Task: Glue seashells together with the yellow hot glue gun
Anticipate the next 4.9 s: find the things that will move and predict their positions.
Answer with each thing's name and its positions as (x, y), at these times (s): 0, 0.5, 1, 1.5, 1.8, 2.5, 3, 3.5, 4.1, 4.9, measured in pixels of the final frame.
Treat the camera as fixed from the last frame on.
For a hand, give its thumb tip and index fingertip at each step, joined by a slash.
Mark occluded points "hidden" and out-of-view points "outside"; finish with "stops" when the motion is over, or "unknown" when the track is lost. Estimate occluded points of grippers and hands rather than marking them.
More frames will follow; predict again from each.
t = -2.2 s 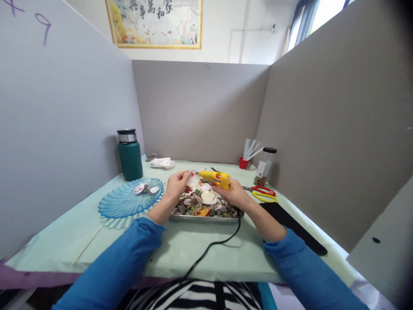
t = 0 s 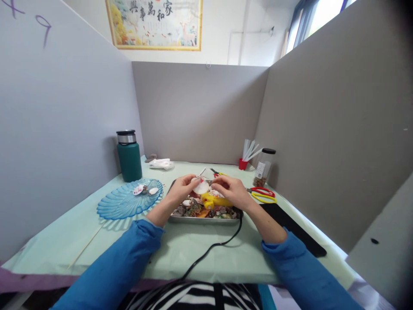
left hand: (203, 180)/(204, 182) (204, 180)/(206, 183) (202, 178)/(205, 182) (202, 179)/(206, 183) (202, 179)/(205, 183) (206, 183)/(209, 180) (205, 183)/(205, 186) (207, 188)/(215, 185) (203, 179)/(206, 177) (205, 184)/(203, 186)
right hand: (213, 185)/(213, 186) (211, 185)/(213, 191) (210, 185)/(212, 190) (210, 186)/(212, 191) (210, 186)/(211, 192) (212, 185)/(213, 190) (210, 186)/(212, 192) (208, 192)/(203, 187) (209, 188)/(211, 191) (211, 187)/(212, 193)

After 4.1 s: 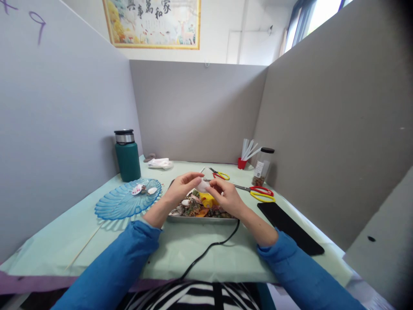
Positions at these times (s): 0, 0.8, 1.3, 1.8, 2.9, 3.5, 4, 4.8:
left hand: (201, 178)/(204, 177) (203, 184)/(202, 185) (206, 188)/(204, 184) (206, 190)/(204, 187) (203, 183)/(206, 183) (203, 183)/(207, 183) (202, 180)/(202, 183) (203, 182)/(203, 186)

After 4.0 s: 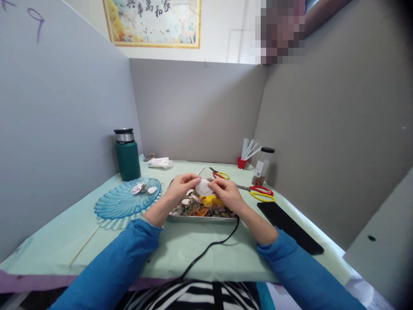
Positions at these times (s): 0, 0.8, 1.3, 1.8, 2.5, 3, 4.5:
right hand: (209, 184)/(212, 191) (209, 185)/(209, 187) (207, 186)/(210, 192) (207, 187)/(211, 193) (210, 184)/(210, 188) (208, 186)/(211, 193) (206, 189)/(205, 183)

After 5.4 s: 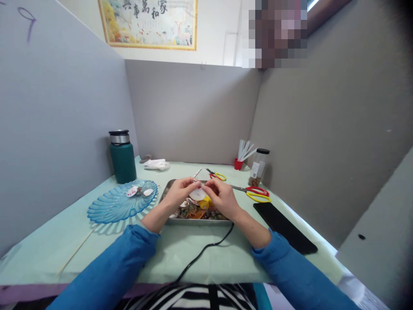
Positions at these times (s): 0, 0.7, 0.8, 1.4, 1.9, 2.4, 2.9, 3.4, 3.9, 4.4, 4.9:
right hand: (204, 188)/(206, 190) (207, 186)/(209, 193) (206, 187)/(208, 194) (205, 190)/(203, 188) (207, 186)/(207, 188) (206, 187)/(203, 185) (202, 192)/(206, 194) (205, 188)/(206, 192) (207, 187)/(207, 192) (210, 184)/(205, 182) (206, 190)/(204, 191)

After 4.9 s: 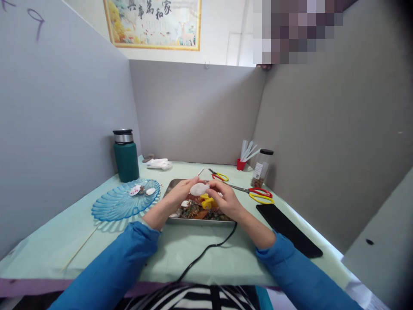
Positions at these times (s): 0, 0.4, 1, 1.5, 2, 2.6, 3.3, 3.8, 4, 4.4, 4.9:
left hand: (201, 178)/(208, 184) (204, 185)/(203, 185) (202, 184)/(201, 186) (202, 183)/(203, 181) (202, 184)/(203, 187) (202, 182)/(202, 187) (203, 183)/(204, 182) (201, 180)/(202, 183) (200, 182)/(199, 186) (203, 184)/(204, 181) (206, 187)/(206, 188)

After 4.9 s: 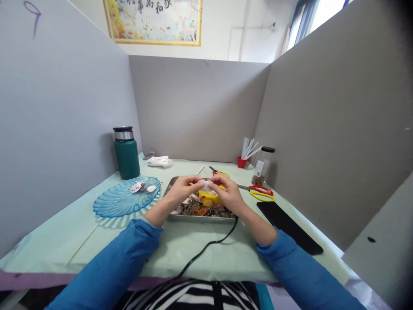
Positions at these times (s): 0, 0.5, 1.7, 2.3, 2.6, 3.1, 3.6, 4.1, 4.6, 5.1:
white seashell with red decoration: (206, 185) (205, 181) (203, 187) (204, 189) (203, 190) (203, 191) (203, 188) (205, 188) (142, 176) (134, 185)
left hand: (206, 184)/(206, 186) (202, 179)/(204, 178) (201, 182)/(210, 182) (206, 184)/(209, 183) (206, 182)/(206, 186) (206, 182)/(206, 188) (205, 182)/(206, 184) (204, 184)/(213, 182) (145, 182)/(141, 170) (138, 192)/(135, 183)
right hand: (210, 184)/(209, 183) (209, 184)/(212, 190) (219, 181)/(216, 188) (211, 184)/(211, 185) (209, 186)/(208, 181) (209, 186)/(208, 184) (210, 184)/(210, 184) (213, 181)/(214, 183) (214, 180)/(212, 182) (217, 178)/(212, 184)

